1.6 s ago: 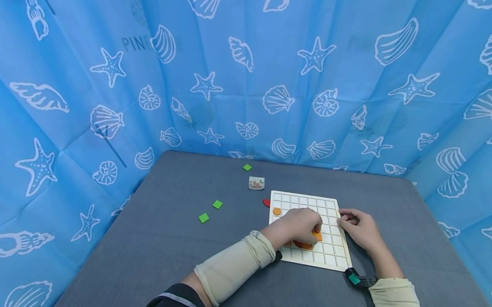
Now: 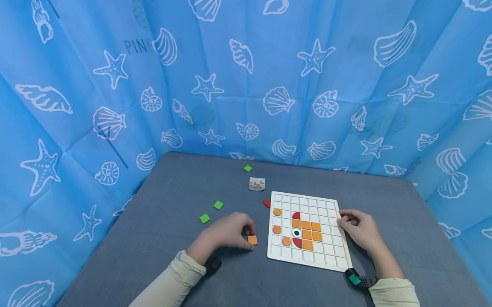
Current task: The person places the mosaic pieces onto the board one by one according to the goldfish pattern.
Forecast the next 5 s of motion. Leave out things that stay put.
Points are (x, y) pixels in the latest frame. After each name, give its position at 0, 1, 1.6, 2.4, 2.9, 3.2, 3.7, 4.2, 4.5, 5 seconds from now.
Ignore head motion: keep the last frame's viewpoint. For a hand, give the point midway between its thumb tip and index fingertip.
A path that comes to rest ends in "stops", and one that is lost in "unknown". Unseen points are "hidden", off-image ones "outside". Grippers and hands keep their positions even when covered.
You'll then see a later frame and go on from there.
orange square tile: (252, 240) (277, 229) (310, 235) (320, 246) stops
left hand: (259, 243) (284, 232) (322, 241) (325, 248) (323, 249) (322, 248) (318, 244) (292, 221) (276, 208) (274, 203)

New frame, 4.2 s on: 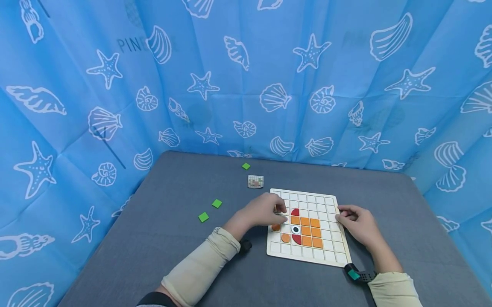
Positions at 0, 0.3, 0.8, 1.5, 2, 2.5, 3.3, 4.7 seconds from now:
red quarter-circle tile: (265, 201) (265, 201) (265, 201) (264, 210) (265, 209) (294, 218) (328, 238) (327, 241)
left hand: (291, 218) (274, 205) (272, 201) (270, 212) (270, 213) (300, 222) (335, 241) (333, 244)

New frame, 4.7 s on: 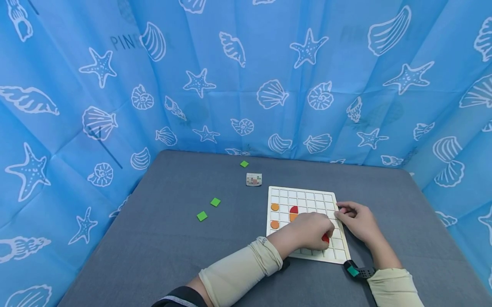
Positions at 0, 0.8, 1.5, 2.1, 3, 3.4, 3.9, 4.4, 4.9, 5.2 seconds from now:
left hand: (332, 242) (334, 242) (334, 241) (337, 243) (332, 243) (331, 243) (312, 230) (248, 207) (212, 211) (209, 216)

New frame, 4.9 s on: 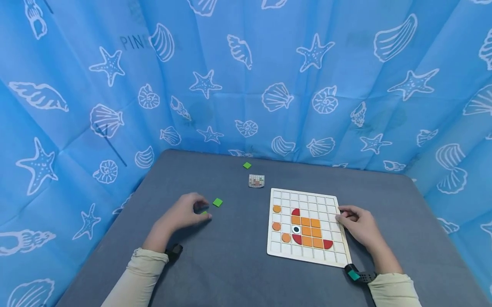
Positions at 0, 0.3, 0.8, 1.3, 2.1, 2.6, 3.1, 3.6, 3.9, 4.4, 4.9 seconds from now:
green square tile: (204, 214) (204, 214) (222, 209) (287, 208) (324, 213) stops
left hand: (215, 211) (212, 216) (232, 211) (295, 210) (331, 215) (330, 216) (332, 217) (310, 205) (266, 195) (224, 200) (224, 203)

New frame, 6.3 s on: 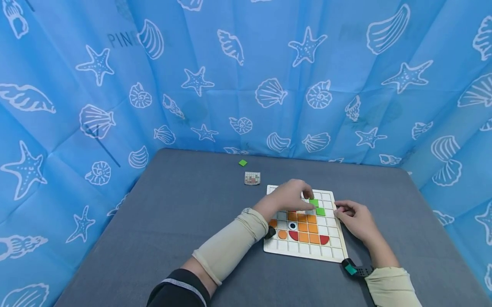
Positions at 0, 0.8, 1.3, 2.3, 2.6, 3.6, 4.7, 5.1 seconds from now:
green square tile: (314, 203) (328, 210) stops
green square tile: (243, 162) (243, 162) (243, 162) (243, 162) (243, 162) (244, 163) (286, 168) (313, 190)
left hand: (318, 204) (334, 212) (335, 213) (258, 158) (249, 158) (248, 165) (291, 170) (317, 192)

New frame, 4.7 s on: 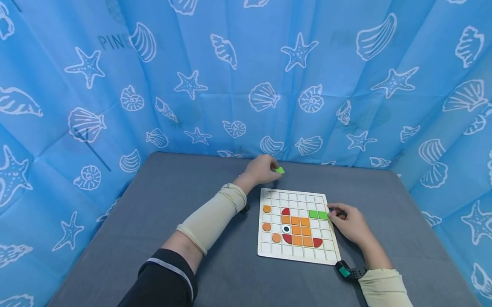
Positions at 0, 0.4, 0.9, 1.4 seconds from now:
green square tile: (280, 171) (306, 193) (312, 205) hidden
left hand: (285, 172) (310, 194) (316, 204) unknown

